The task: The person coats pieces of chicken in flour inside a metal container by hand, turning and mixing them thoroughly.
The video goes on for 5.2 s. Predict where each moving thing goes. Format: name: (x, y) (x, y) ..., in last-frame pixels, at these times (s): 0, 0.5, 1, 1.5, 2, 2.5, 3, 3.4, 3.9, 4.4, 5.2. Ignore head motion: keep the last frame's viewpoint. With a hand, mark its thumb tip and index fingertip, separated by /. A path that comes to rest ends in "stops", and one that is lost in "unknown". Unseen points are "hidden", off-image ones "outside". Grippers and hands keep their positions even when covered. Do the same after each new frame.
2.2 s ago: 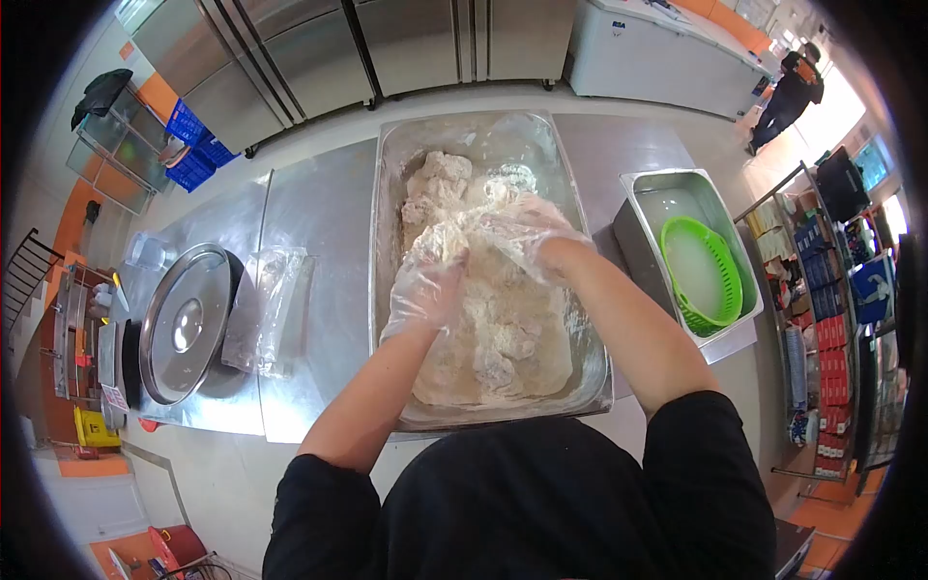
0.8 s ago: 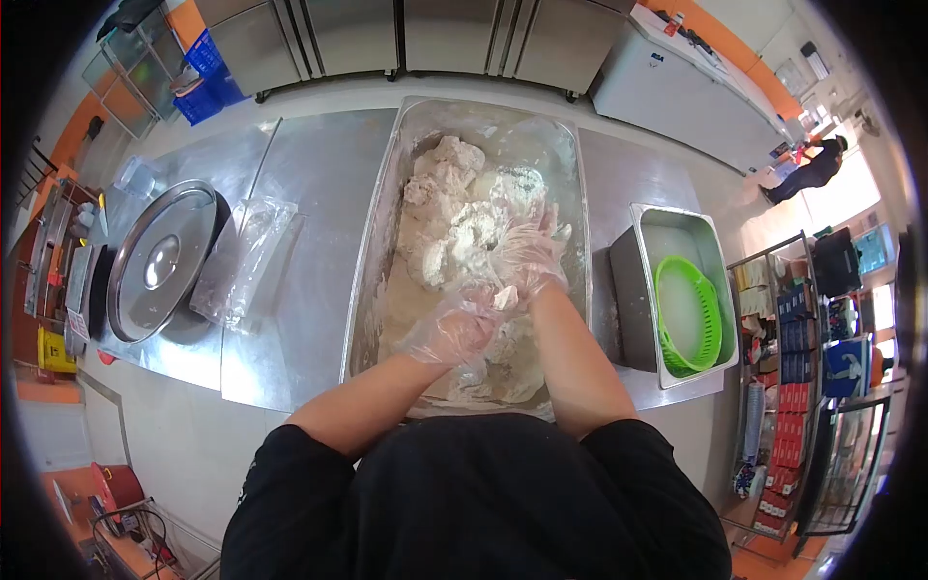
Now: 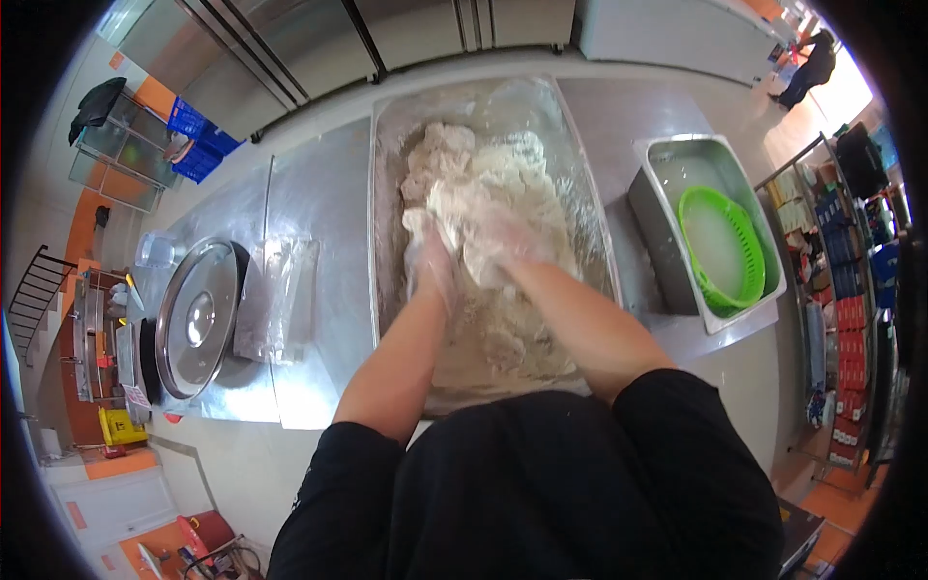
flour-coated chicken pieces: (461, 215) (467, 221) (467, 220) (480, 226) (485, 251) (473, 213) (484, 212) (463, 196) (485, 274) (467, 271) (504, 273)
left hand: (431, 217)/(451, 226) (423, 242)/(440, 247) (456, 230)/(486, 228) (443, 309)/(445, 292) (494, 299)/(498, 305) (457, 236)/(459, 247) (441, 243)/(443, 248) (447, 205)/(449, 217) (474, 301)/(465, 299) (456, 302)/(452, 301) (438, 298)/(438, 288)
right hand: (461, 221)/(458, 198) (508, 204)/(507, 194) (481, 241)/(485, 230) (569, 298)/(560, 286) (496, 327)/(492, 327) (488, 238)/(496, 231) (499, 218)/(501, 218) (473, 203)/(478, 199) (501, 272)/(501, 269) (415, 208)/(410, 203) (479, 202)/(480, 201)

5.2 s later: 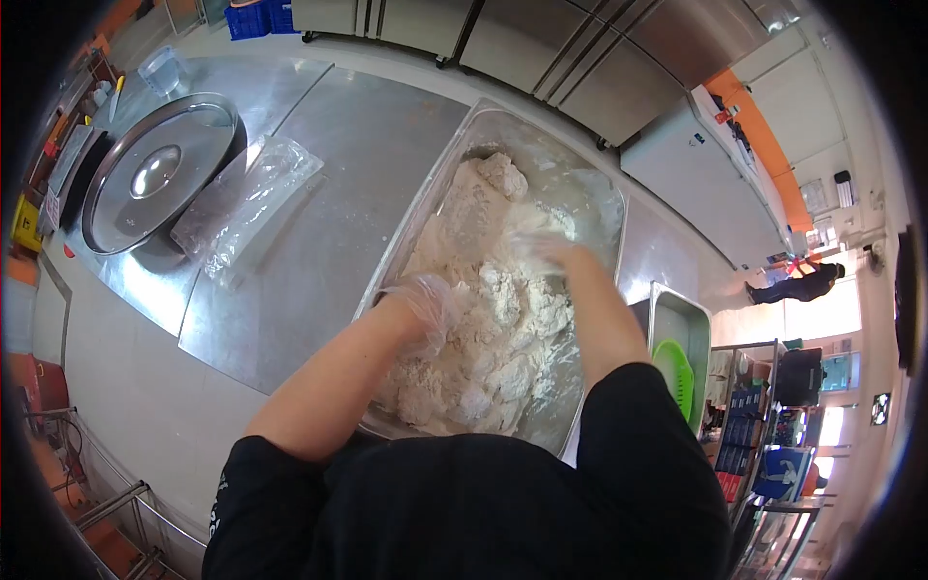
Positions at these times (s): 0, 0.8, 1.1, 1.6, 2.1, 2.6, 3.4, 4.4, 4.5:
flour-coated chicken pieces: (496, 326) (491, 335) (476, 338) (477, 347) (504, 335) (500, 321) (494, 300) (497, 286) (502, 284)
left hand: (434, 319)/(437, 308) (432, 321)/(435, 311) (446, 288)/(447, 281) (443, 296)/(450, 290) (500, 357)/(483, 346) (497, 382)/(484, 357) (470, 298)/(474, 306) (481, 291)/(473, 302) (491, 266)/(484, 272)
right hand: (510, 251)/(508, 249) (483, 176)/(481, 161) (442, 255)/(431, 233) (513, 302)/(505, 293) (513, 311)/(519, 298) (527, 306)/(536, 275) (514, 339)/(516, 317) (515, 320)/(504, 316) (539, 304)/(533, 300)

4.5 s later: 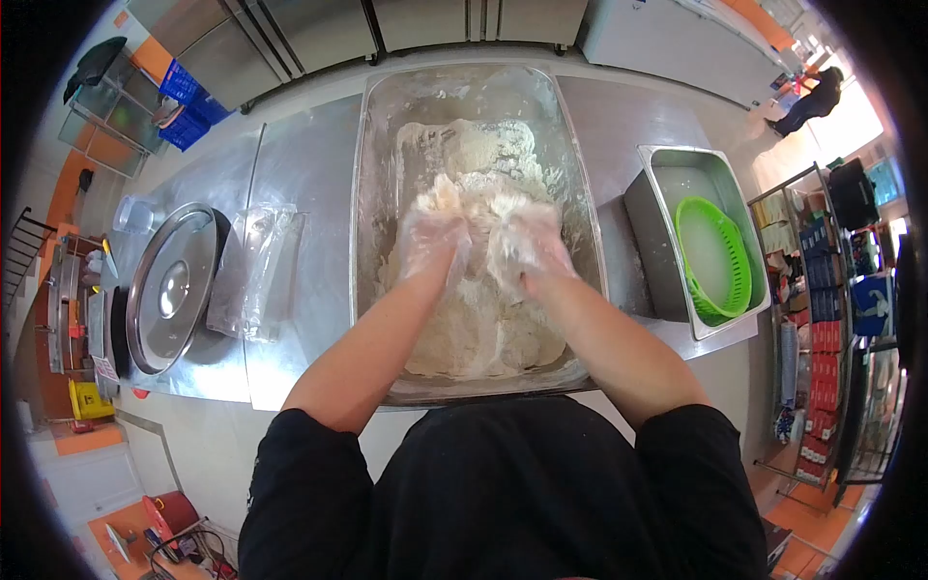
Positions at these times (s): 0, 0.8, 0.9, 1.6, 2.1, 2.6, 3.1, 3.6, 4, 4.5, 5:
flour-coated chicken pieces: (478, 220) (466, 213) (471, 215) (478, 237) (488, 268) (473, 303) (462, 222) (470, 243) (474, 210) (473, 258) (458, 208)
left hand: (454, 210)/(460, 218) (426, 179)/(456, 184) (424, 181)/(451, 189) (458, 187)/(467, 195) (418, 262)/(409, 251) (454, 372)/(452, 364) (456, 289)/(453, 281) (503, 291)/(514, 303) (452, 216)/(464, 221) (463, 369)/(467, 361) (425, 239)/(429, 243)
right hand: (510, 221)/(506, 220) (498, 199)/(491, 199) (501, 186)/(494, 186) (473, 198)/(471, 190) (515, 185)/(500, 175) (537, 322)/(539, 315) (499, 229)/(490, 226) (497, 325)/(497, 316) (495, 221)/(498, 211) (533, 359)/(538, 351) (495, 236)/(493, 231)

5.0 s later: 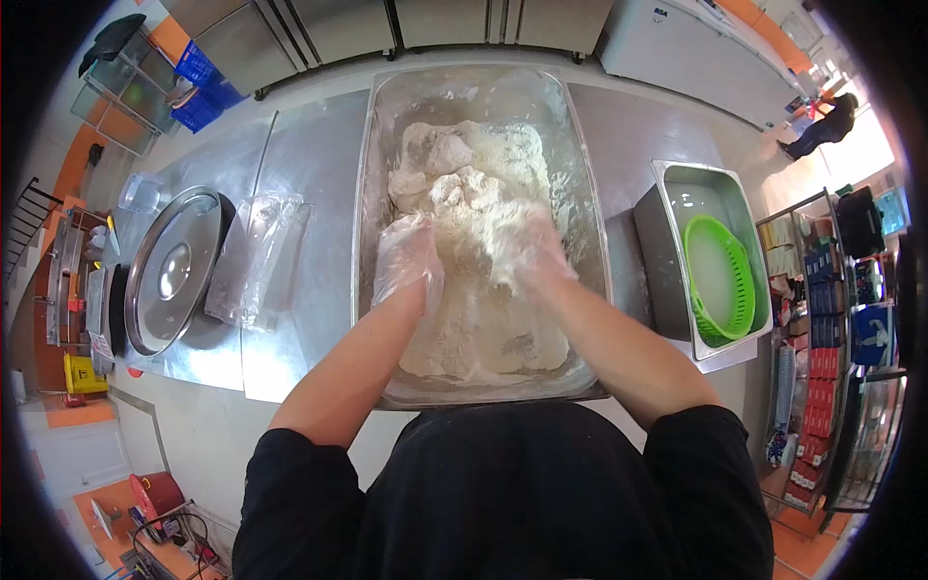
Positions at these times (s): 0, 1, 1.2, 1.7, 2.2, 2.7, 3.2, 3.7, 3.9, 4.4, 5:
flour-coated chicken pieces: (467, 210) (464, 203) (457, 213) (450, 187) (477, 251) (468, 185) (446, 202) (450, 224) (452, 238) (458, 263) (448, 272)
left hand: (431, 239)/(435, 244) (421, 226)/(441, 228) (442, 236)/(464, 245) (439, 205)/(442, 199) (441, 260)/(462, 269) (430, 195)/(452, 191) (439, 242)/(434, 250) (428, 286)/(432, 283) (415, 260)/(415, 252) (471, 302)/(467, 286) (404, 302)/(409, 293)
right hand: (503, 242)/(501, 237) (486, 157)/(488, 145) (484, 188)/(488, 189) (470, 217)/(465, 205) (488, 263)/(488, 262) (479, 203)/(473, 182) (452, 130)/(448, 124) (454, 165)/(445, 151) (461, 204)/(436, 180) (422, 252)/(413, 216) (422, 362)/(402, 333)

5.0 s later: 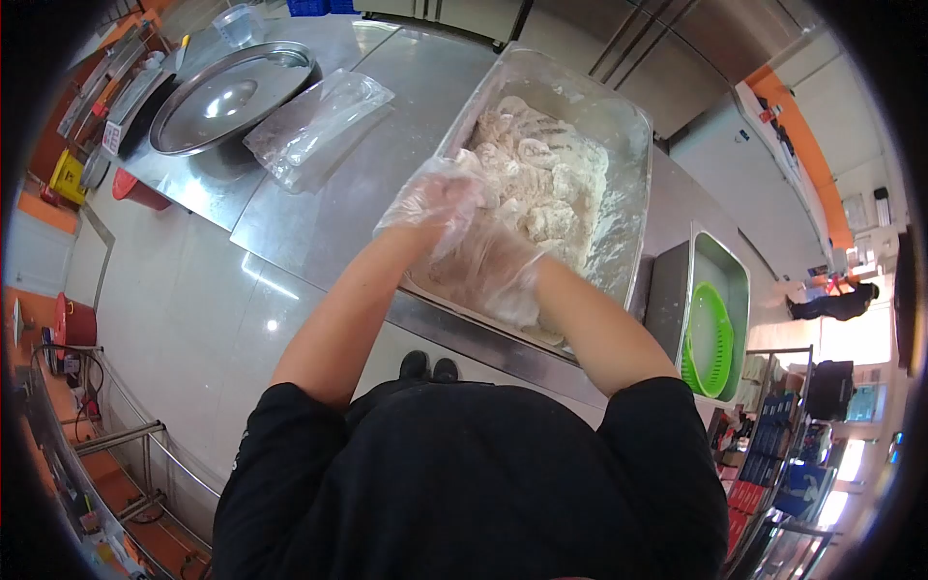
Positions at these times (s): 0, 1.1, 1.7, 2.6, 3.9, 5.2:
left hand: (471, 198)/(473, 198) (493, 210)/(463, 201) (475, 217)/(462, 192) (469, 222)/(455, 195) (484, 206)/(452, 191) (457, 202)/(459, 176)
right hand: (453, 260)/(443, 232) (466, 234)/(460, 223) (465, 296)/(457, 288) (466, 265)/(455, 257) (451, 277)/(446, 270) (522, 195)/(512, 187)

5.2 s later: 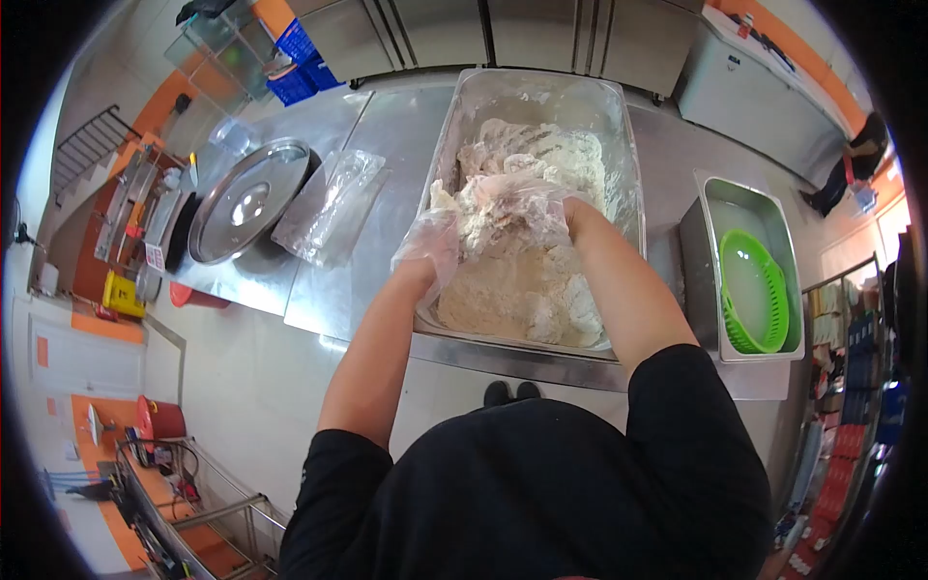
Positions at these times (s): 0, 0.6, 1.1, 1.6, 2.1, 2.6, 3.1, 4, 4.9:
flour-coated chicken pieces: (500, 210) (502, 217) (512, 226) (519, 221) (516, 219) (529, 203) (520, 167) (540, 208) (522, 188)
left hand: (456, 240)/(452, 216) (443, 225)/(437, 194) (444, 214)/(440, 195) (447, 217)/(441, 206) (448, 217)/(443, 201) (493, 231)/(515, 238) (503, 160)/(517, 163) (531, 247)/(542, 265) (488, 205)/(501, 212)
right hand: (496, 216)/(489, 212) (507, 263)/(498, 260) (475, 320)/(472, 316) (473, 279)/(468, 271) (450, 292)/(452, 284) (557, 184)/(559, 184) (533, 166)/(525, 158) (530, 280)/(530, 266) (556, 182)/(557, 180)

